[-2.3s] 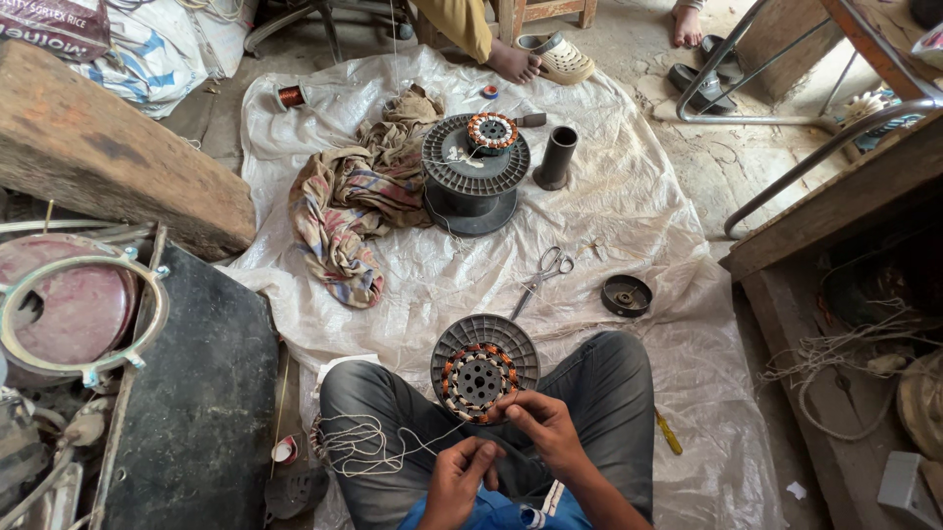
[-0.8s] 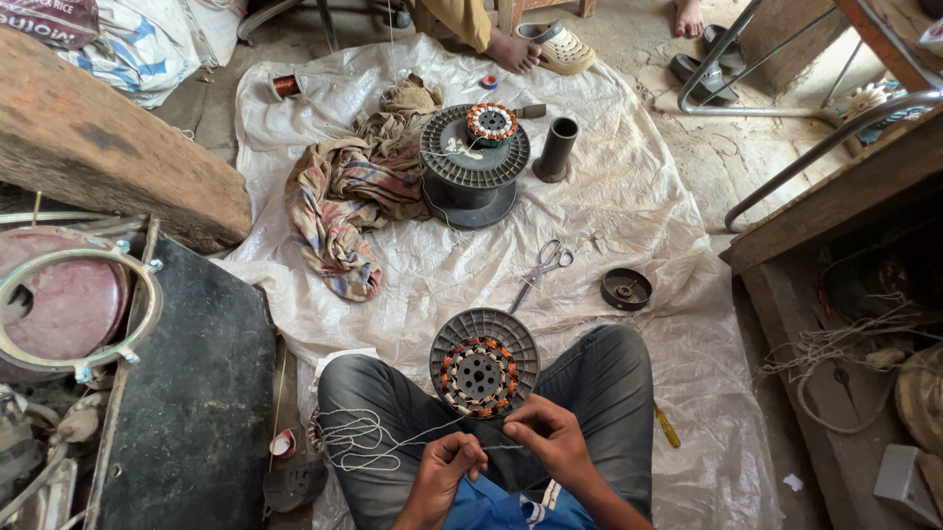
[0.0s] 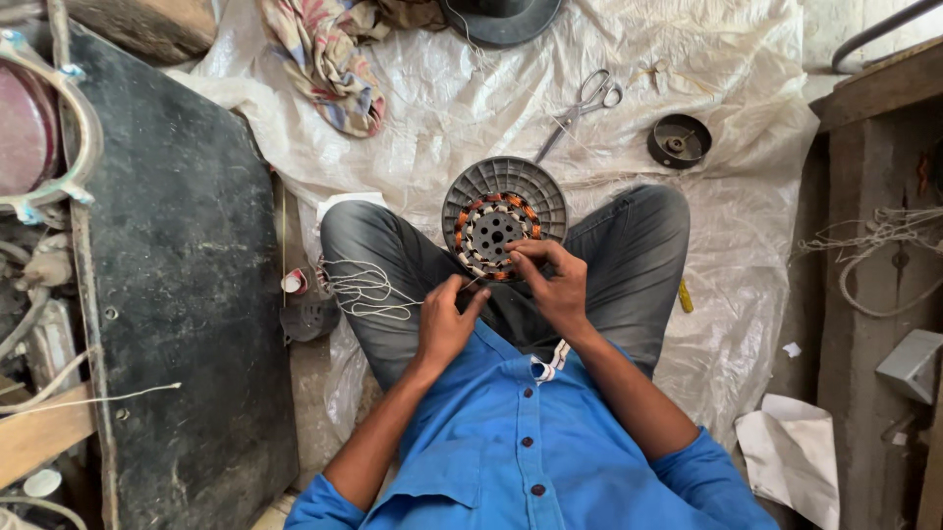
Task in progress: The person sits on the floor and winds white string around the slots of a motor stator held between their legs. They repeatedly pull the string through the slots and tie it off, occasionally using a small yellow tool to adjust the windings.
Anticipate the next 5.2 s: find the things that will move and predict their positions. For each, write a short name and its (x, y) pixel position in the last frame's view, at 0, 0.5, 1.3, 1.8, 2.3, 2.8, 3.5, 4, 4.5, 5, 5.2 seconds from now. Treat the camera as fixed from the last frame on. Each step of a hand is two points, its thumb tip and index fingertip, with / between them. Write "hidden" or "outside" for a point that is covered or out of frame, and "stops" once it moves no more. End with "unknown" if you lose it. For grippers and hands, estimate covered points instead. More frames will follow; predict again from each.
white string: (386, 294) (388, 295) (379, 296) (387, 303) (390, 303) (446, 296) (467, 292) (499, 273) (482, 277) (484, 289) (482, 277)
left hand: (490, 290)/(472, 288) (476, 290)/(472, 286) (483, 298)/(480, 289) (490, 346)/(490, 333) (485, 350)/(499, 331) (479, 312)/(489, 309) (479, 303)/(490, 305) (471, 302)/(474, 295) (469, 306)/(474, 299) (486, 315)/(490, 309) (461, 310)/(466, 308)
right hand: (514, 255)/(515, 249) (509, 257)/(513, 254) (499, 269)/(502, 251) (471, 401)/(446, 389) (538, 343)/(528, 333) (802, 231)/(837, 220) (564, 295)/(575, 262) (847, 225)/(871, 221) (640, 310)/(624, 292) (533, 324)/(533, 304) (726, 273)/(667, 263)

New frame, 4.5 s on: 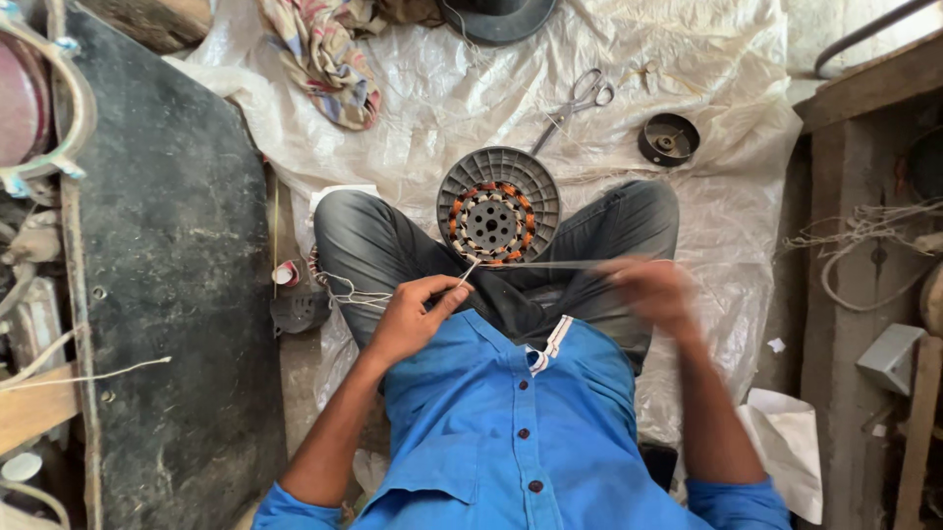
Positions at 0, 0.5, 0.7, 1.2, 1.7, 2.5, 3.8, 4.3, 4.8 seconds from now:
white string: (479, 265) (480, 279) (478, 265) (479, 275) (532, 268) (572, 292) (547, 334) (574, 320) (609, 308)
left hand: (465, 292)/(470, 286) (482, 301)/(485, 297) (457, 297)/(462, 295) (477, 306)/(480, 303) (483, 282)/(494, 279) (514, 231)/(519, 234) (512, 350)/(516, 339) (481, 268)/(483, 258) (484, 269)/(486, 255)
right hand: (632, 301)/(616, 284) (527, 316)/(526, 297) (715, 266)/(659, 256) (503, 303)/(507, 291) (598, 265)/(595, 261) (490, 294)/(487, 289) (623, 257)/(613, 274) (514, 284)/(501, 285) (531, 300)/(531, 300)

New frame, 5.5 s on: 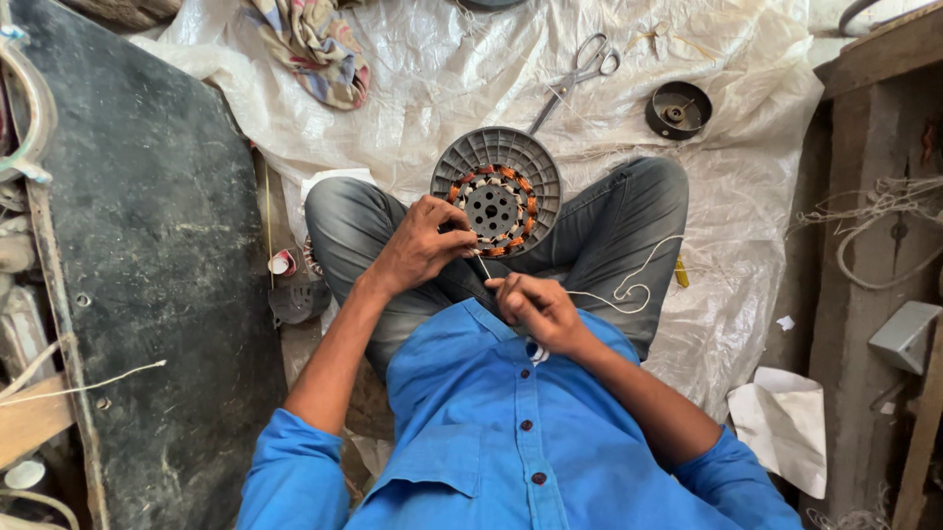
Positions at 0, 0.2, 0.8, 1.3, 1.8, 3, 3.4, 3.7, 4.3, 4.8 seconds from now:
white string: (607, 294) (607, 293) (620, 292) (487, 225) (595, 286) (449, 258) (418, 278) (394, 266) (365, 262) (363, 269)
left hand: (469, 256)/(473, 241) (473, 256)/(474, 241) (475, 250)/(476, 238) (481, 255)/(477, 240) (473, 256)/(476, 240) (347, 278)/(345, 265) (459, 316)/(465, 301) (293, 247)/(260, 227) (244, 242)/(237, 229) (399, 267)/(405, 260)
right hand: (514, 292)/(518, 310) (513, 285)/(510, 301) (521, 272)/(513, 284) (488, 160)/(486, 180) (519, 327)/(516, 329) (610, 226)/(609, 219) (495, 307)/(496, 298) (609, 230)/(609, 223) (558, 247)/(559, 240) (575, 266)/(577, 257)

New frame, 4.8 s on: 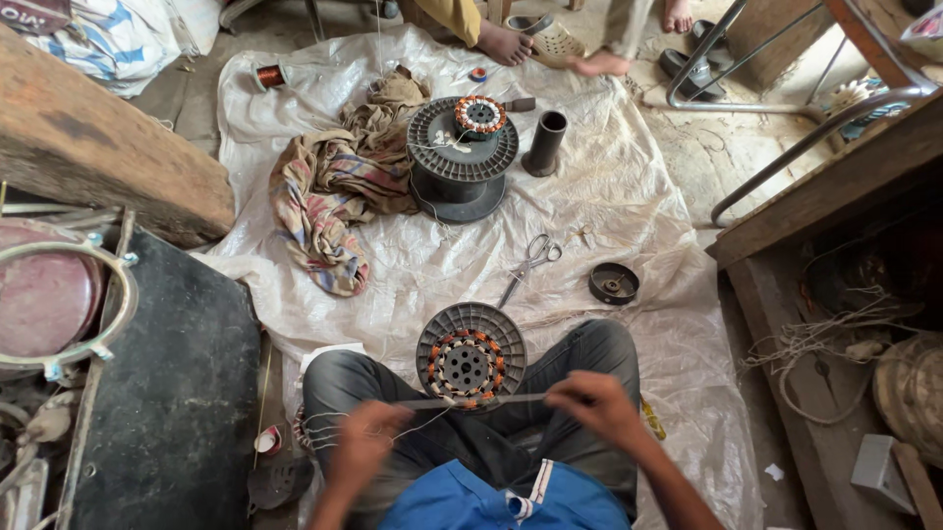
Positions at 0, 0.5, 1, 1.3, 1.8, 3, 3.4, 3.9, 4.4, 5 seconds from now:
white string: (368, 421) (362, 432) (360, 392) (368, 398) (374, 400) (363, 401) stops
motor stator with copper windings: (466, 368) (466, 368) (466, 368) (466, 368) (466, 368) (466, 368) (458, 347) stops
left hand: (400, 419)/(405, 412) (471, 452)/(469, 447) (462, 430)/(442, 380) (414, 407)/(424, 405) (458, 463)/(448, 462) (465, 402)/(463, 400) (462, 393)/(455, 380) (464, 396)/(455, 382) (465, 397)/(456, 382) (476, 400)/(471, 382)
right hand: (553, 403)/(554, 396) (493, 445)/(495, 436) (504, 422)/(506, 413) (535, 402)/(536, 394) (593, 365)/(591, 367) (493, 397)/(495, 390) (496, 371)/(494, 366) (492, 367)/(491, 362) (493, 368)/(493, 364) (494, 377)/(494, 373)

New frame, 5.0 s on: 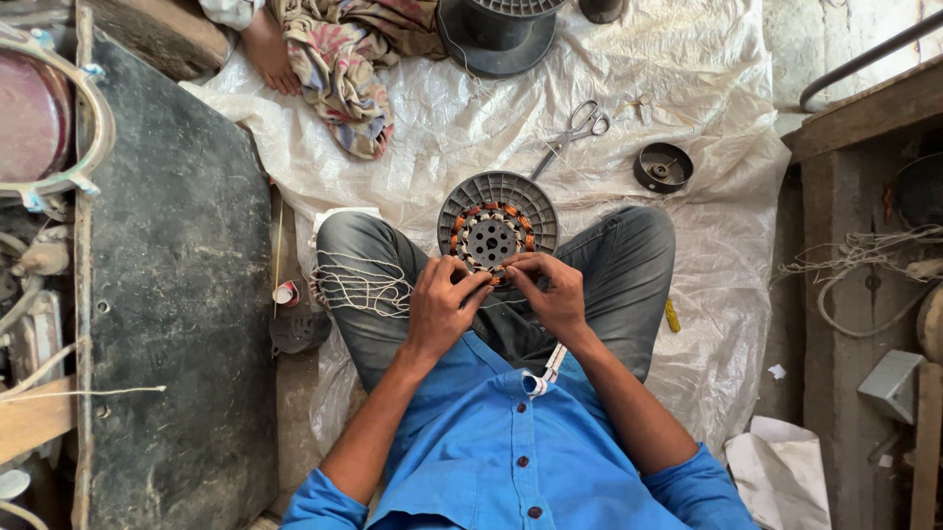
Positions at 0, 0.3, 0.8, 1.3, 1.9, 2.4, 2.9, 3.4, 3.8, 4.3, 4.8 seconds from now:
motor stator with copper windings: (492, 241) (493, 241) (493, 244) (493, 242) (504, 247) (526, 239) (526, 239) (513, 249) (506, 241) stops
small yellow screwdriver: (672, 315) (672, 315) (672, 315) (672, 315) (672, 315) (672, 315) (631, 313) (589, 312) (554, 310) (540, 298) (533, 293)
left hand: (491, 291)/(488, 272) (489, 288)/(486, 272) (483, 294)/(483, 275) (491, 288)/(485, 266) (503, 269)/(498, 261) (474, 367)/(471, 355) (377, 338)/(370, 322) (502, 298)/(532, 226) (522, 288)/(513, 223) (518, 288)/(511, 223) (511, 290)/(513, 227)
right hand: (513, 269)/(514, 265) (512, 265)/(511, 260) (507, 263)/(511, 259) (518, 270)/(517, 265) (520, 274)/(519, 270) (531, 348)/(534, 343) (674, 301)/(682, 291) (626, 281)/(630, 259) (536, 311)/(533, 286) (531, 311)/(528, 289) (523, 302)/(523, 281)

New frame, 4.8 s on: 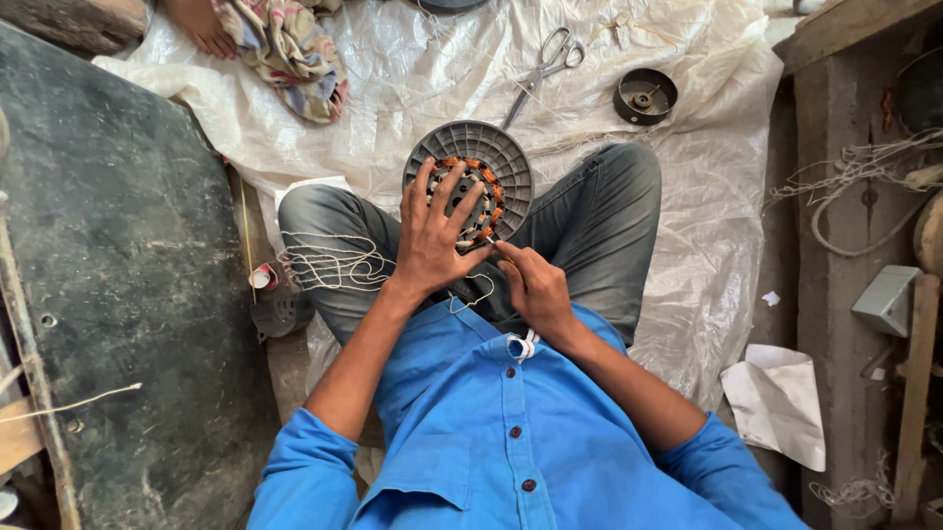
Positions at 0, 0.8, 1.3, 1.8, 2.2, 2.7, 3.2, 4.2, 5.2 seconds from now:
small yellow screwdriver: (505, 255) (499, 264) (498, 244) (498, 251) (493, 263) (532, 258) hidden hidden hidden
left hand: (487, 252)/(481, 185) (490, 251)/(481, 187) (493, 252)/(479, 187) (489, 251)/(479, 183) (493, 244)/(481, 181) (497, 251)/(485, 184) (458, 317)/(451, 299) (447, 303)/(438, 297) (473, 262)/(475, 260)
right hand: (501, 264)/(499, 241) (499, 266)/(492, 244) (501, 254)/(491, 238) (497, 261)/(502, 237) (500, 255)/(494, 242) (540, 262)/(531, 246) (639, 256)/(638, 242) (523, 264)/(524, 259) (505, 259)/(506, 245)

